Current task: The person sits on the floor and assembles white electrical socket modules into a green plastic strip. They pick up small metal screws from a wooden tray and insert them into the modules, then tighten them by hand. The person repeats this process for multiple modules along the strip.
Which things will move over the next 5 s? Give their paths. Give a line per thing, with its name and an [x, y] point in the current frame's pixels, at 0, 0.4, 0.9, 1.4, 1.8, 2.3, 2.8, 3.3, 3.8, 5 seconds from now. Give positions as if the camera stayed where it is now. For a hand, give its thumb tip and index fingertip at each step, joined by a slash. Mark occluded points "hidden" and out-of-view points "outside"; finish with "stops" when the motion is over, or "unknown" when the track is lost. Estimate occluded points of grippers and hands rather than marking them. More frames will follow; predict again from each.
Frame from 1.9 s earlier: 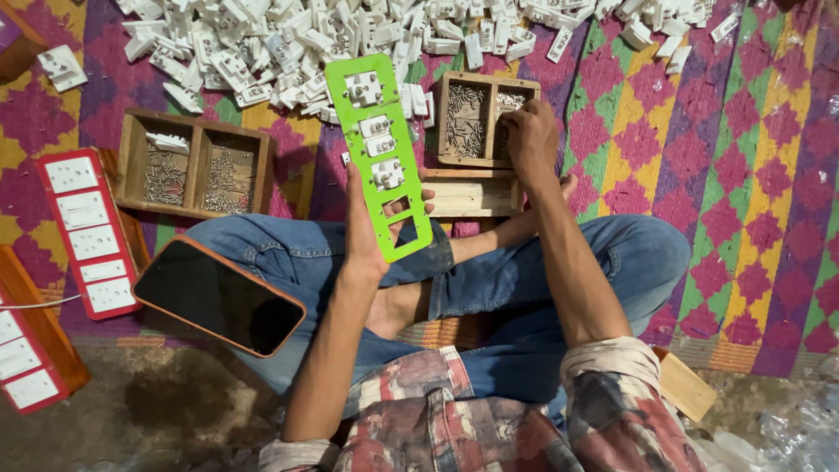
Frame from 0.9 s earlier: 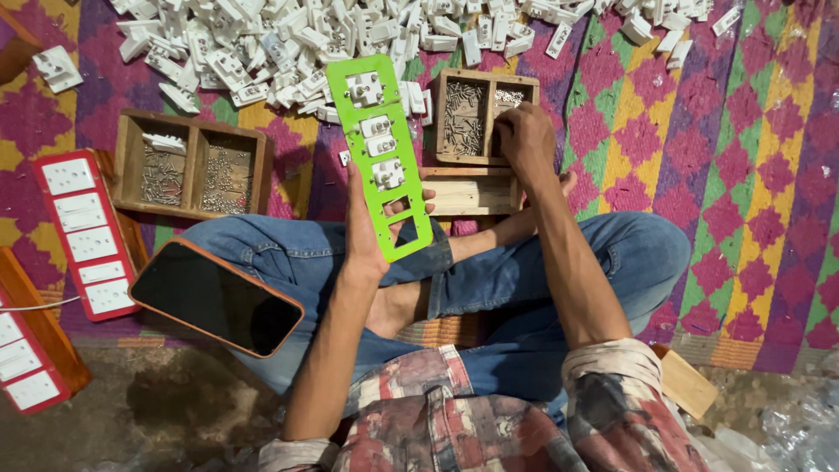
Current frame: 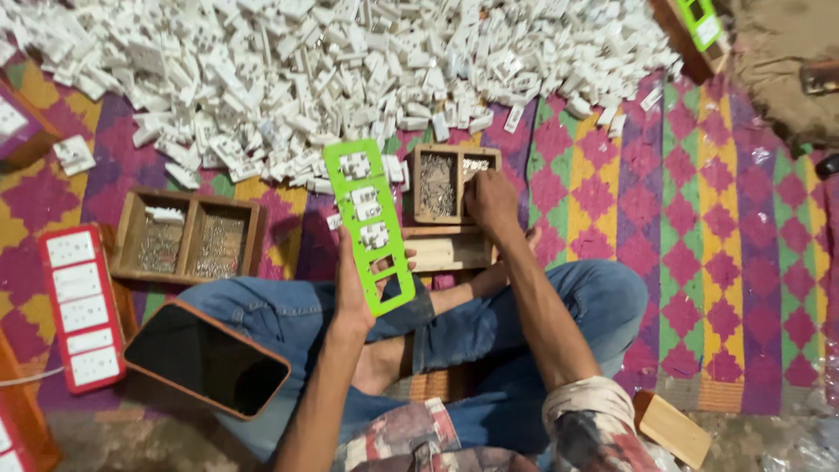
green plastic socket strip: [368, 227] [377, 232] [394, 225] [404, 223] [407, 225] [402, 222] [391, 221] [389, 220] [388, 220] [403, 205]
left hand: [339, 230]/[391, 222] [347, 231]/[397, 226] [364, 233]/[409, 233] [376, 230]/[415, 231] [379, 230]/[418, 229] [369, 230]/[416, 228] [360, 229]/[412, 225] [358, 229]/[411, 223] [357, 228]/[408, 227] [414, 253]/[378, 220]
right hand: [471, 187]/[480, 184] [453, 201]/[456, 194] [433, 240]/[431, 227] [430, 241]/[427, 227] [434, 239]/[432, 228] [421, 244]/[437, 224] [420, 270]/[425, 226] [411, 268]/[420, 251] [414, 265]/[422, 226] [440, 251]/[431, 223]

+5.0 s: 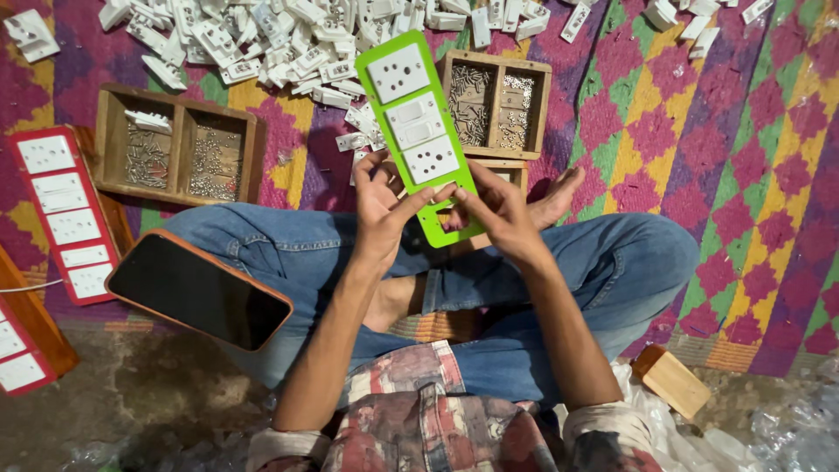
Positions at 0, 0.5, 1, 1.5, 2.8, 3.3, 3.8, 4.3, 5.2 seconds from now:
green plastic socket strip: [421, 138] [417, 189] [422, 186] [358, 184] [291, 207] [349, 177] [364, 181] [364, 185] [354, 189]
narrow white switch module: hidden hidden hidden hidden [394, 32] [404, 155] [419, 172] [412, 193] [410, 185]
left hand: [429, 195]/[390, 154] [443, 208]/[438, 185] [439, 206]/[431, 182] [385, 192]/[370, 169] [324, 190]/[313, 178] [370, 182]/[354, 160] [382, 190]/[355, 159] [406, 204]/[377, 167] [407, 198]/[364, 162]
right hand: [460, 195]/[451, 161] [474, 181]/[468, 166] [587, 172]/[572, 125] [554, 192]/[549, 198] [391, 43]/[405, 42] [401, 168]/[417, 170] [408, 201]/[465, 160] [430, 259]/[450, 157] [483, 132]/[477, 112]

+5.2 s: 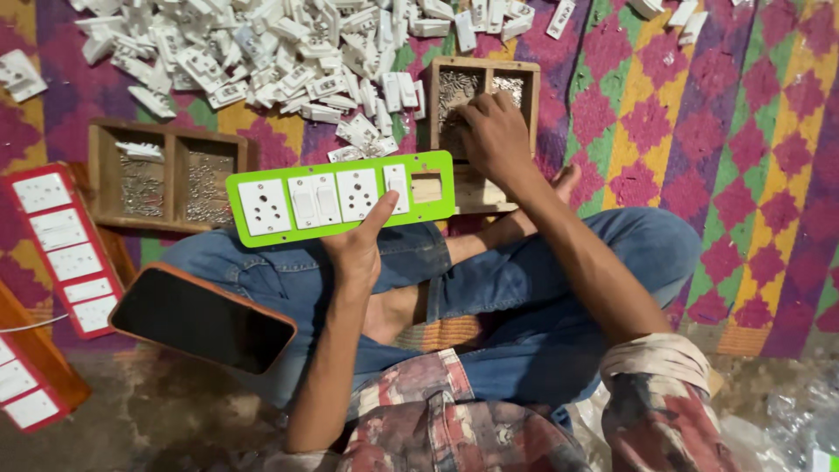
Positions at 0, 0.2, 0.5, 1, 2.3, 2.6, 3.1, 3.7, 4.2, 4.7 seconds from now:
green plastic socket strip: [341, 197] [340, 198] [342, 200] [347, 201] [368, 211] [367, 211] [407, 173] [418, 218] [330, 193] [360, 194]
narrow white switch module: [396, 187] [394, 188] [397, 188] [402, 189] [420, 194] [422, 197] [456, 174] [455, 208] [326, 172] [354, 163]
left hand: [394, 201]/[348, 169] [393, 201]/[348, 170] [396, 201]/[358, 174] [399, 202]/[369, 184] [419, 206]/[403, 191] [421, 210]/[404, 194] [447, 222]/[442, 233] [464, 246]/[445, 190] [282, 194]/[358, 162] [315, 182]/[381, 161]
right hand: [466, 127]/[459, 108] [468, 122]/[455, 113] [458, 127]/[460, 122] [469, 118]/[472, 111] [425, 182]/[435, 170] [417, 182]/[428, 162] [496, 132]/[487, 159] [478, 151]/[482, 181] [504, 99]/[508, 97] [492, 107]/[496, 98]

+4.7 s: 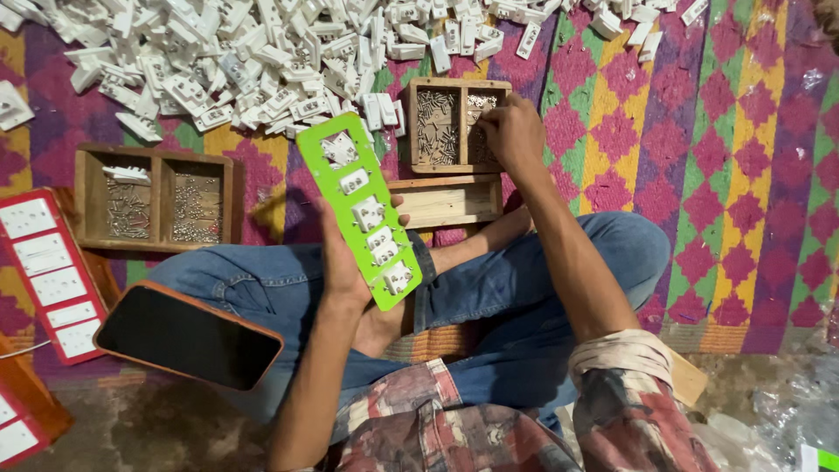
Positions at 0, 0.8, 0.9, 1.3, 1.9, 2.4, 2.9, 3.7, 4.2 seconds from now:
green plastic socket strip: [359, 211] [373, 214] [374, 214] [382, 217] [401, 218] [398, 222] [399, 223] [400, 234] [404, 235]
narrow white switch module: [354, 181] [367, 184] [368, 183] [378, 184] [400, 187] [395, 190] [398, 193] [397, 197] [402, 200]
left hand: [316, 200]/[380, 178] [328, 195]/[397, 179] [331, 196]/[398, 180] [339, 194]/[406, 184] [364, 195]/[414, 198] [359, 201]/[407, 201] [362, 204]/[410, 200] [360, 207]/[409, 207] [372, 210]/[411, 208]
right hand: [483, 125]/[487, 117] [478, 125]/[480, 121] [478, 123]/[482, 121] [469, 126]/[473, 126] [424, 188]/[423, 178] [417, 191]/[415, 179] [419, 194]/[419, 182] [412, 199]/[417, 188] [411, 192]/[427, 195]

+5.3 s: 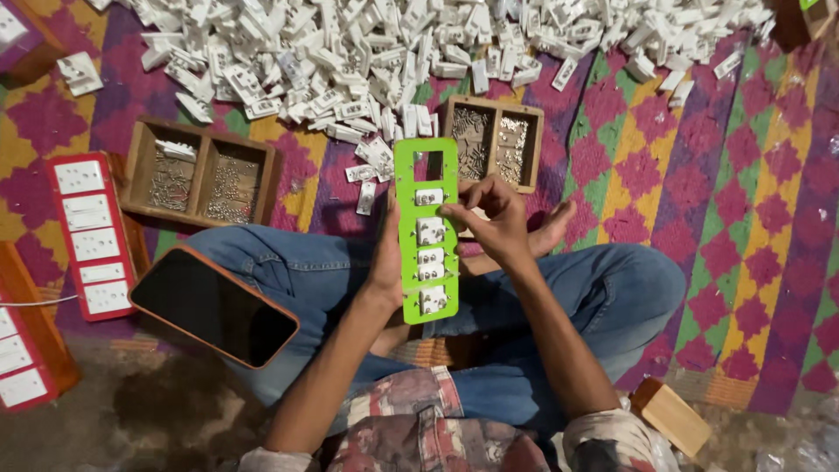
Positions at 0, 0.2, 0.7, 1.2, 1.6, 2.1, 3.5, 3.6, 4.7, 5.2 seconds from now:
green plastic socket strip: [427, 229] [427, 227] [428, 227] [428, 228] [429, 229] [429, 229] [435, 229] [436, 231] [458, 253] [431, 244]
narrow white switch module: [429, 197] [428, 195] [430, 196] [429, 196] [430, 198] [430, 199] [440, 204] [444, 208] [476, 251] [434, 213]
left hand: [390, 203]/[443, 206] [389, 202]/[439, 203] [390, 200]/[447, 203] [390, 202]/[446, 204] [390, 202]/[446, 206] [390, 203]/[446, 208] [409, 214]/[441, 211] [415, 222]/[442, 209] [482, 299]/[472, 226] [402, 224]/[442, 221]
right hand: [449, 204]/[467, 200] [449, 208]/[454, 193] [453, 209]/[473, 201] [449, 212]/[460, 202] [450, 212]/[458, 202] [453, 211]/[456, 192] [459, 205]/[463, 195] [460, 208]/[467, 199] [479, 248]/[477, 227] [450, 234]/[455, 207]

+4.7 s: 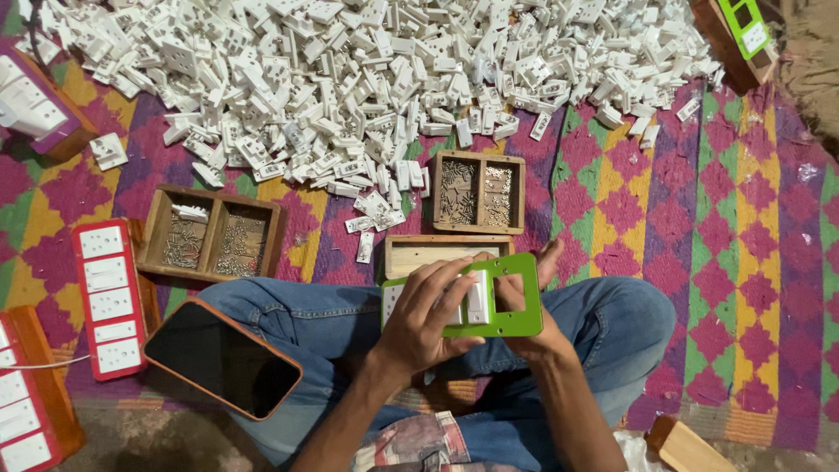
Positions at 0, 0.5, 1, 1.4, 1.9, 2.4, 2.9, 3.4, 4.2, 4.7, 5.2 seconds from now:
green plastic socket strip: [461, 299] [437, 291] [435, 297] [433, 292] [463, 287] [475, 298] [446, 308] [446, 306] [460, 315] stops
narrow white switch module: [478, 296] [439, 262] [436, 262] [435, 259] [459, 283] [473, 294] [453, 275] [453, 275] [472, 281] stops
left hand: [485, 344]/[471, 274] [409, 274]/[447, 269] [403, 266]/[453, 271] [405, 266]/[444, 268] [453, 325]/[452, 270] [465, 342]/[465, 279] [419, 278]/[463, 283] [424, 276]/[462, 283] [443, 287]/[458, 275] [445, 287]/[458, 276] [443, 281]/[478, 285]
right hand: [483, 293]/[480, 273] [454, 281]/[456, 256] [452, 266]/[453, 255] [450, 261]/[455, 254] [481, 274]/[467, 276] [502, 281]/[503, 254] [471, 281]/[476, 269] [470, 276]/[475, 267] [478, 290]/[480, 286] [483, 287]/[489, 282] [486, 291]/[493, 282]

